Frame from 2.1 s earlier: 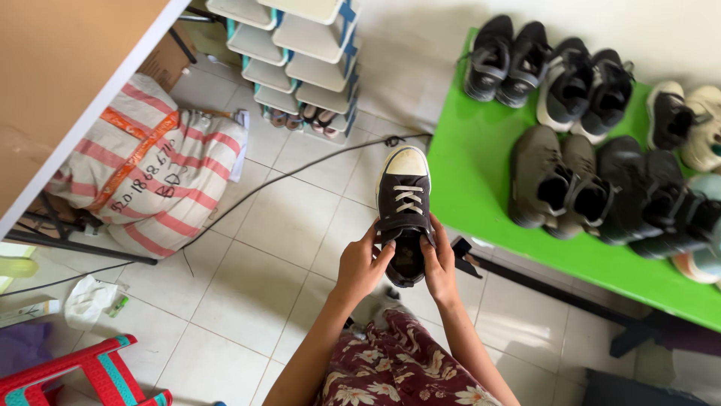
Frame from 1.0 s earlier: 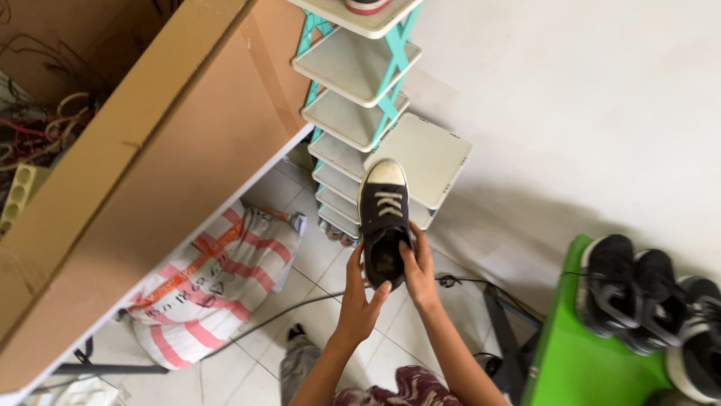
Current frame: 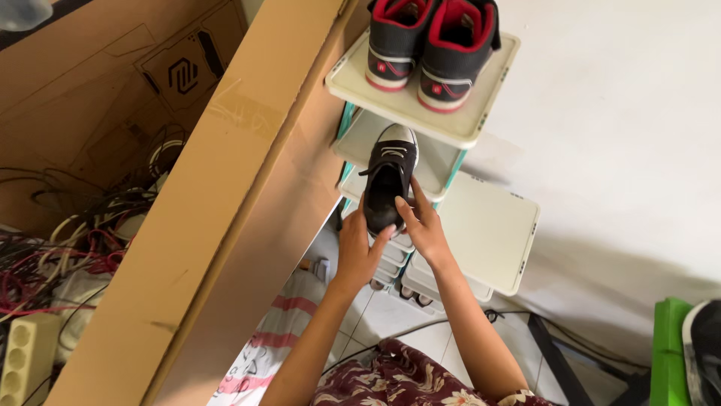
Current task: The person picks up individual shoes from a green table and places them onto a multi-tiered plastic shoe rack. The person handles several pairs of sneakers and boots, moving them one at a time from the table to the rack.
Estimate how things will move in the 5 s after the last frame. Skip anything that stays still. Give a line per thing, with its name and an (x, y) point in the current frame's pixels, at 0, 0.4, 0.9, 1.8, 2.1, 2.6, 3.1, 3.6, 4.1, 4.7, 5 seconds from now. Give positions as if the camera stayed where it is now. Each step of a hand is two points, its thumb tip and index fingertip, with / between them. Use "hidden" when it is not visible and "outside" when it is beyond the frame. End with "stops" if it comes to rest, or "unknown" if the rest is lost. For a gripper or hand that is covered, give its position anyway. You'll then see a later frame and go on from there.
black canvas sneaker with white toe cap: (389, 178) (385, 143) (375, 109) (345, 89) (345, 89) (345, 89) hidden hidden hidden hidden hidden
left hand: (392, 229)/(365, 193) (382, 178)/(360, 150) (381, 133)/(369, 106) (353, 127)/(336, 93) (370, 169)/(362, 149) (456, 304)/(465, 281) outside outside outside outside outside
right hand: (399, 201)/(412, 177) (398, 185)/(405, 154) (379, 143)/(396, 116) (351, 144)/(380, 119) (391, 182)/(418, 161) (503, 365)/(529, 349) outside outside outside outside outside

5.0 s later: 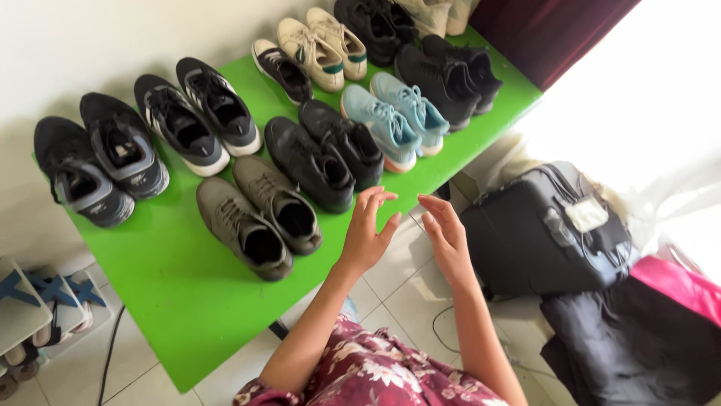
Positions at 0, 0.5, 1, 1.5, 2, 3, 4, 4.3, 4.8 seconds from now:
black canvas sneaker with white toe cap: (283, 70) (283, 70) (283, 70) (302, 89) (305, 86) (318, 60) (414, 153) (443, 193) (384, 280)
left hand: (399, 215)/(392, 197) (372, 131)/(362, 117) (355, 103)/(338, 95) (326, 98)/(305, 109) (319, 108)/(308, 113) (343, 103)/(316, 87) (424, 209)/(408, 183) (469, 255)/(445, 227) (431, 354)/(400, 326)
right hand: (425, 217)/(422, 200) (390, 126)/(382, 119) (353, 83)/(347, 82) (327, 100)/(327, 103) (328, 97)/(329, 92) (347, 86)/(345, 69) (442, 196)/(438, 176) (482, 235)/(471, 214) (438, 318)/(420, 291)

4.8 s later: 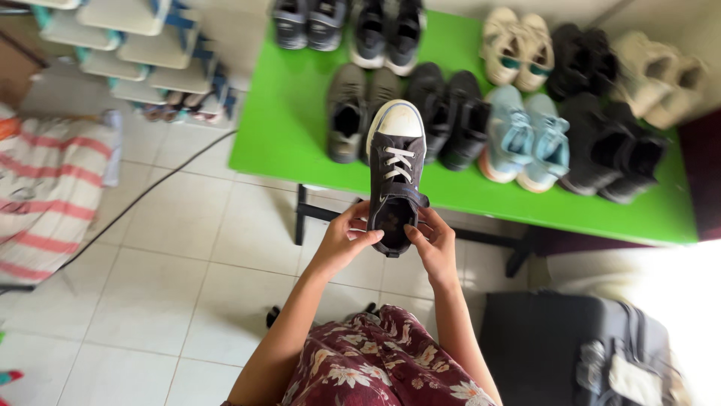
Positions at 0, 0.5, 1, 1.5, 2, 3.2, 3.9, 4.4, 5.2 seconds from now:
black canvas sneaker with white toe cap: (395, 176) (212, 177) (129, 131) (53, 50) outside outside outside outside outside
left hand: (379, 236)/(377, 207) (205, 233)/(206, 209) (124, 178)/(126, 162) (42, 83)/(36, 75) outside outside outside outside outside
right hand: (407, 227)/(412, 205) (242, 222)/(249, 200) (165, 168)/(174, 148) (100, 82)/(105, 69) (8, 25)/(26, 20) outside outside outside outside

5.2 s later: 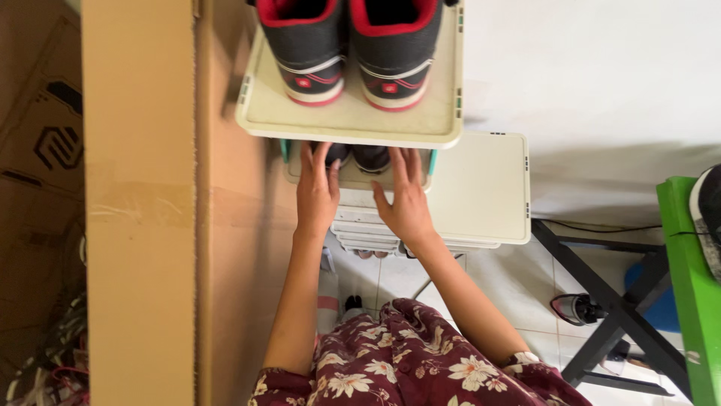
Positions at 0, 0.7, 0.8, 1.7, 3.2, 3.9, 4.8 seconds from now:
left hand: (338, 162)/(325, 134) (428, 246)/(412, 223) (443, 252)/(432, 227) outside/(503, 392) outside outside outside
right hand: (375, 183)/(394, 138) (466, 242)/(469, 225) (478, 249)/(483, 231) outside outside outside outside

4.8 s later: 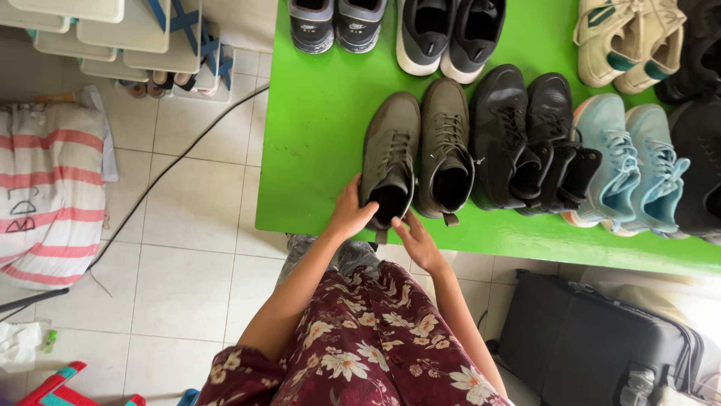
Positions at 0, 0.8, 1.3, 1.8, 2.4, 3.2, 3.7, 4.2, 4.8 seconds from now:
olive green lace-up boot: (389, 160) (368, 202) (304, 267) (215, 282) (76, 211) outside outside outside outside
left hand: (375, 205)/(355, 173) (347, 242)/(335, 207) (287, 293)/(284, 257) (222, 320)/(213, 267) (131, 258)/(109, 213) outside outside outside outside
right hand: (395, 219)/(409, 206) (373, 248)/(376, 240) (315, 299)/(327, 277) (255, 315)/(273, 268) (166, 238)/(184, 194) outside/(4, 154) outside outside outside

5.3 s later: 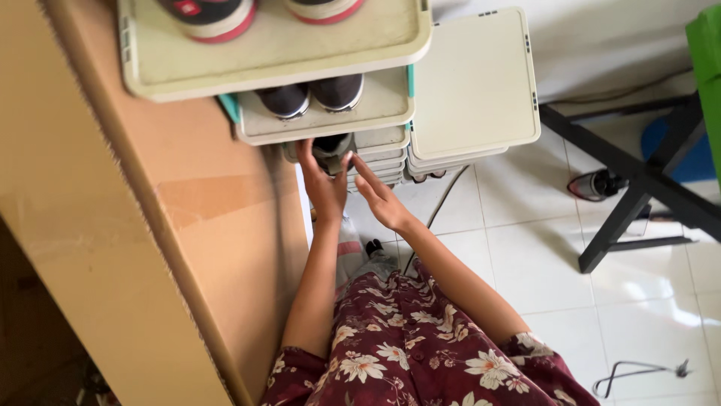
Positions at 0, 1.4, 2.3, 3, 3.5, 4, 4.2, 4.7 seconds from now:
olive green lace-up boot: (332, 152) (310, 139) (233, 253) (233, 253) hidden hidden hidden hidden
left hand: (350, 154)/(308, 134) (327, 148)/(285, 124) (364, 250)/(333, 223) (441, 361)/(433, 313) outside outside outside outside
right hand: (358, 179)/(357, 156) (335, 165)/(336, 139) (398, 230)/(403, 202) (458, 355)/(472, 330) outside outside outside outside

